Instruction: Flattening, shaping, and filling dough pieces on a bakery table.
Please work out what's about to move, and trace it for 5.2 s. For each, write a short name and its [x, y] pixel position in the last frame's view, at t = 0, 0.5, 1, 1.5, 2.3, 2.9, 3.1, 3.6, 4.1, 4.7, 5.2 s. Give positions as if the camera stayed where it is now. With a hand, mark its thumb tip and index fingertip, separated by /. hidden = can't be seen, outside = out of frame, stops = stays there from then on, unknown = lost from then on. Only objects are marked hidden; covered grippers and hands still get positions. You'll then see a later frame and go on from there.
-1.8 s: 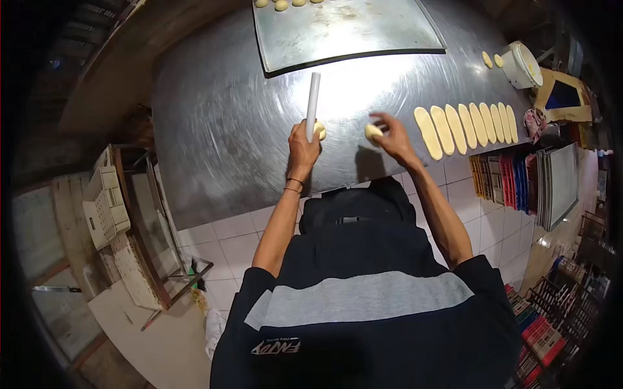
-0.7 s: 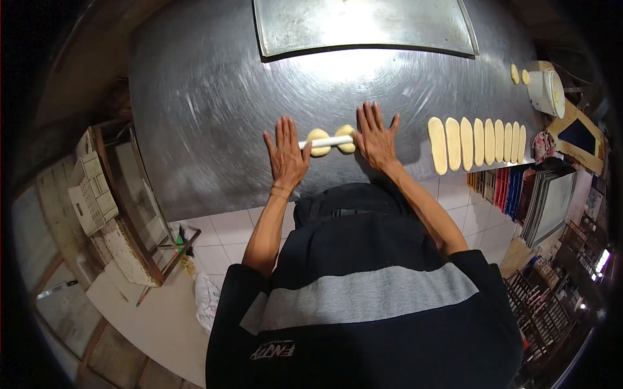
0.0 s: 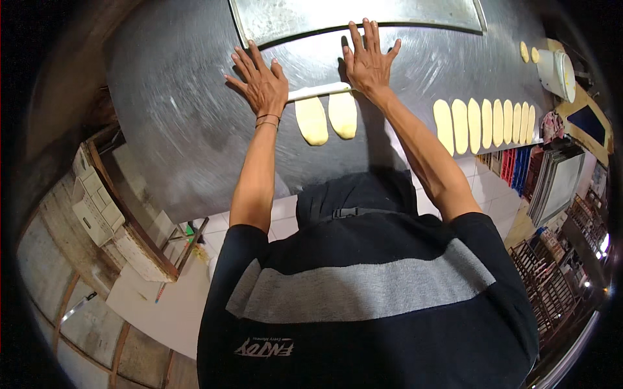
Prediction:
white rolling pin: [317, 91] [324, 124] [330, 140] [312, 121] [290, 60] stops
pale dough piece: [311, 118] [311, 115] [311, 120] [315, 128] [315, 128] [315, 128] [315, 128] [315, 128] [315, 128] [320, 118] [413, 184]
pale dough piece: [343, 112] [344, 111] [343, 116] [346, 125] [437, 166] [420, 121] [420, 122] [422, 131] stops
left hand: [277, 65]/[253, 45] [296, 131]/[282, 110] [302, 125]/[278, 107] [283, 147]/[276, 137] [321, 135]/[327, 126] [416, 119]/[417, 106] [415, 124]/[419, 103] [405, 113]/[406, 90] [278, 172]/[270, 158] unknown
right hand: [347, 51]/[350, 26] [357, 123]/[357, 104] [349, 124]/[363, 99] [377, 150]/[379, 134] [449, 170]/[448, 156] [425, 139]/[424, 134] [427, 144]/[427, 137] [434, 169]/[433, 154] [432, 106]/[430, 90] [343, 139]/[339, 132] [420, 174]/[417, 167]

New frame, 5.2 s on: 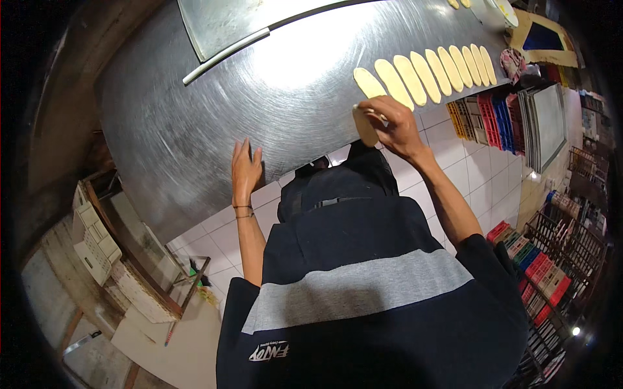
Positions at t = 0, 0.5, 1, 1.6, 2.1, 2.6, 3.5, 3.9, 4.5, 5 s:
white rolling pin: [226, 54] [226, 54] [226, 54] [226, 54] [228, 52] [274, 45] [271, 45] [269, 38] [211, 115] [274, 98]
pale dough piece: [364, 124] [349, 94] [358, 105] [354, 101] stops
pale dough piece: outside outside outside outside outside outside outside [335, 70] [259, 121] [274, 123]
pale dough piece: outside outside outside outside outside outside outside [346, 74] [291, 121] [285, 107]
left hand: [260, 147]/[246, 139] [333, 93]/[331, 75] [331, 91]/[333, 76] [283, 121]/[273, 104] [236, 61]/[216, 52] [264, 71]/[245, 54] [270, 70]/[251, 58] [262, 58]/[248, 47] [224, 140]/[220, 136] [277, 125]/[270, 117]
right hand: [370, 116]/[361, 105] [368, 115]/[363, 109] [380, 134]/[377, 128] [382, 111]/[383, 109] [442, 166]/[438, 145] outside outside [336, 73]/[339, 70] [289, 128]/[273, 103] [314, 126]/[306, 110]

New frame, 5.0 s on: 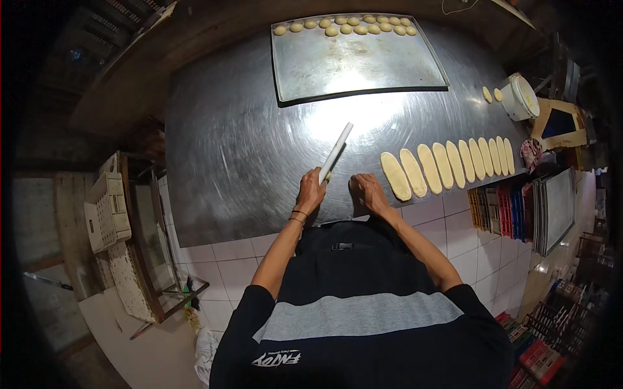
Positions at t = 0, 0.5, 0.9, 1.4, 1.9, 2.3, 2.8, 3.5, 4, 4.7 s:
white rolling pin: [334, 156] [302, 161] [310, 181] [282, 153] [306, 167] [314, 177] [313, 163] [306, 140] [314, 169] [326, 198]
pale dough piece: [325, 177] [310, 179] [309, 179] [309, 179] [309, 179] [310, 181] [305, 167] [303, 161] [305, 168] [307, 173]
pale dough piece: [342, 166] [343, 149] [331, 178] [332, 178] [330, 170] [334, 176] [329, 163] [328, 158] [328, 160] [330, 166]
left hand: [326, 180]/[322, 171] [309, 180]/[301, 176] [302, 193]/[303, 180] [279, 178]/[275, 179] [292, 189]/[287, 184] [302, 181]/[284, 163] [292, 165]/[277, 148] [277, 132]/[259, 120] [289, 176]/[281, 169] [312, 212]/[296, 197]
right hand: [357, 189]/[354, 174] [343, 150]/[359, 125] [337, 169]/[322, 151] [331, 181]/[335, 156] [338, 163]/[341, 135] [335, 171]/[335, 149] [334, 152]/[332, 130] [326, 114]/[327, 94] [342, 161]/[339, 151] [352, 204]/[351, 183]

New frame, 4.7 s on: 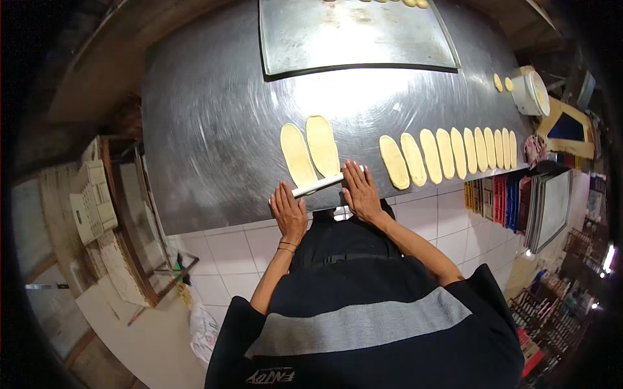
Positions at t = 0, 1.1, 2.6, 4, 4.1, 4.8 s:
white rolling pin: [317, 185] [282, 80] stops
pale dough piece: [297, 156] [297, 155] [297, 155] [329, 171] [356, 186] [353, 168]
pale dough piece: [322, 147] [387, 198] [374, 168] stops
left hand: [302, 197]/[285, 181] [290, 175]/[293, 166] [368, 154]/[369, 151] [284, 205]/[265, 193] [283, 200]/[264, 189] [345, 158]/[346, 142]
right hand: [345, 189]/[345, 166] [386, 190]/[384, 176] [377, 209]/[373, 194] [341, 198]/[337, 186] [357, 201]/[349, 185] [359, 186]/[354, 181]

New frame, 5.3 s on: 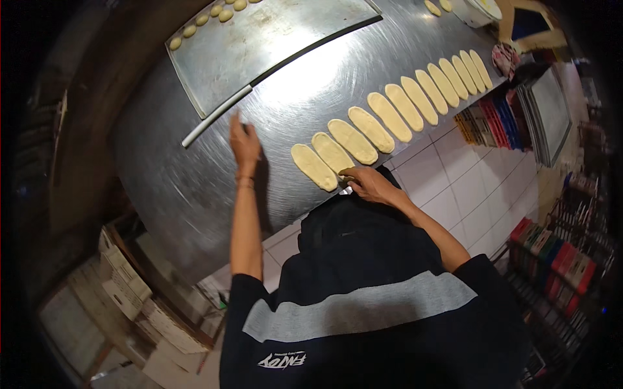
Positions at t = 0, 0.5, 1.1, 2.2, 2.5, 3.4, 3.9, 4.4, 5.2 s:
white rolling pin: [216, 115] [221, 116] [221, 119] [230, 182] [217, 210] [245, 202] [245, 204] [230, 185] [225, 170]
pale dough piece: [226, 15] [226, 15] [226, 18] [256, 184] [260, 187] [257, 193] [258, 190] [248, 189] [241, 184]
pale dough piece: [239, 4] hidden hidden hidden hidden hidden [265, 188] [251, 185] [249, 170]
left hand: [252, 123]/[240, 110] [230, 118]/[213, 108] [234, 125]/[212, 111] [234, 183]/[226, 176] [229, 216]/[223, 214] [256, 195]/[251, 185] [257, 190]/[250, 185] [240, 191]/[229, 181] [207, 160]/[186, 154]
right hand: [350, 184]/[342, 175] [335, 100]/[324, 99] [225, 17]/[225, 10] [260, 191]/[256, 173] [260, 186]/[245, 162] [274, 187]/[262, 168] [275, 186]/[260, 167] [260, 178]/[238, 159] [241, 133]/[230, 116]

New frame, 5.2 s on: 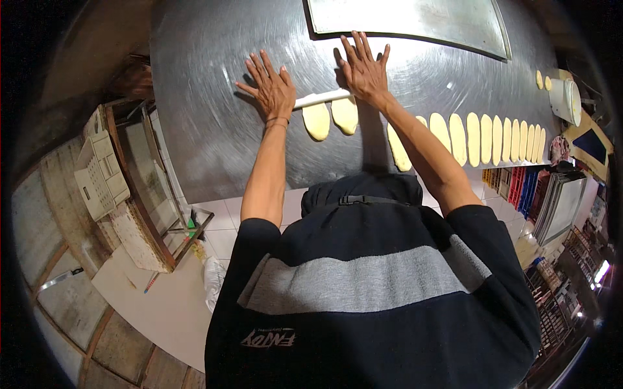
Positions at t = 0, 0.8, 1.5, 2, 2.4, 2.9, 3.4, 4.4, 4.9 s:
white rolling pin: [321, 98] [325, 108] [326, 119] [327, 134] [327, 148] [316, 55] [330, 62] stops
pale dough piece: [345, 112] [343, 111] [344, 109] [343, 111] [347, 118] [348, 110] [415, 153] [390, 86] [390, 85]
left hand: [289, 74]/[267, 55] [297, 90]/[280, 68] [294, 118]/[287, 109] [303, 125]/[283, 109] [306, 156]/[297, 144] [286, 92]/[280, 76] [323, 150]/[316, 132] [384, 69]/[381, 65] [297, 119]/[298, 107]
right hand: [343, 68]/[343, 45] [350, 94]/[349, 68] [357, 113]/[358, 95] [348, 126]/[358, 103] [369, 151]/[367, 130] [355, 131]/[352, 123] [416, 151]/[416, 136] [394, 110]/[388, 105] [380, 146]/[372, 131]

